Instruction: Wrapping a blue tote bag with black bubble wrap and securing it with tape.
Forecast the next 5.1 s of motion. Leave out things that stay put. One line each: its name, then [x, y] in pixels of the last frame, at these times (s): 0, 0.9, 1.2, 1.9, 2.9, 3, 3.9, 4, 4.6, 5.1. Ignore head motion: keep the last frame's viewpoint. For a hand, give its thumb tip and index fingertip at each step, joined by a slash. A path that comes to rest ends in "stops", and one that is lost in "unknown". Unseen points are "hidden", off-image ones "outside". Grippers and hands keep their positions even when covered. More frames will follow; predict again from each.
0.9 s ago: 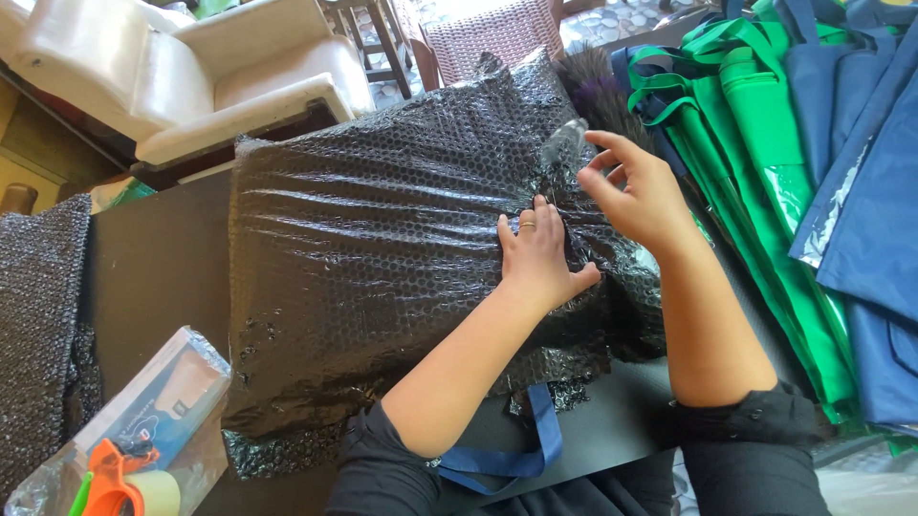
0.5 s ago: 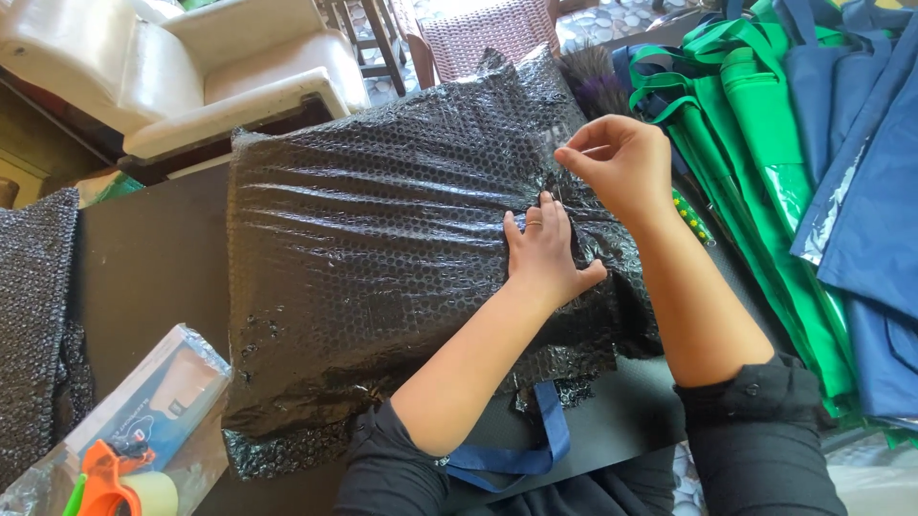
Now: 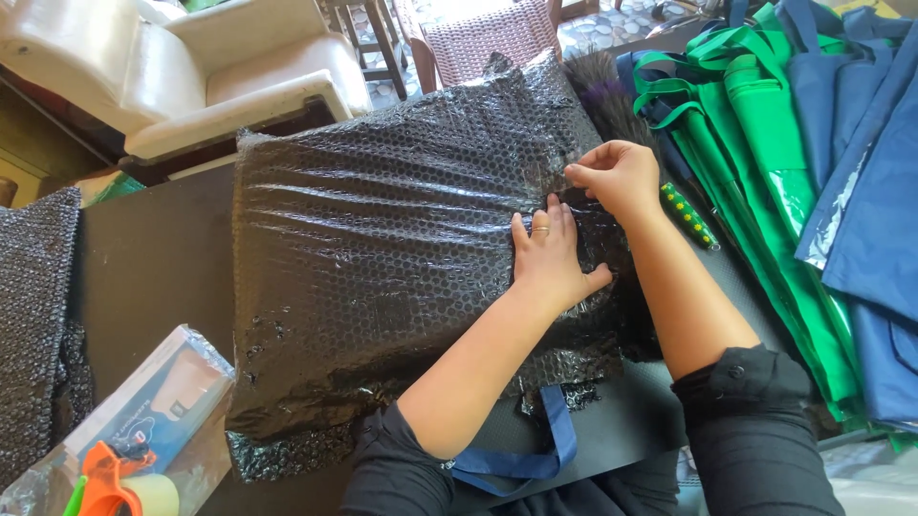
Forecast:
tote bag wrapped in black bubble wrap: [427, 257] [427, 257] [427, 257] [427, 257] [427, 257] [427, 257] [427, 257] [427, 257] [431, 201] [438, 195]
piece of clear tape: [559, 166] [552, 178] [548, 175] [539, 168] [559, 179] stops
left hand: [605, 270]/[563, 210] [606, 272]/[565, 210] [611, 271]/[567, 206] [619, 272]/[577, 219] [610, 276]/[565, 211] [615, 276]/[567, 212] [380, 368]/[356, 325] [334, 387]/[289, 346] [328, 324]/[269, 303] [299, 348]/[239, 309]
right hand: [566, 170]/[582, 165] [566, 181]/[566, 169] [562, 197]/[540, 181] [521, 227]/[522, 180] [558, 199]/[565, 172] [562, 198]/[567, 168] [610, 228]/[616, 175] [626, 269]/[638, 207] [546, 245]/[553, 203] [548, 240]/[552, 196]

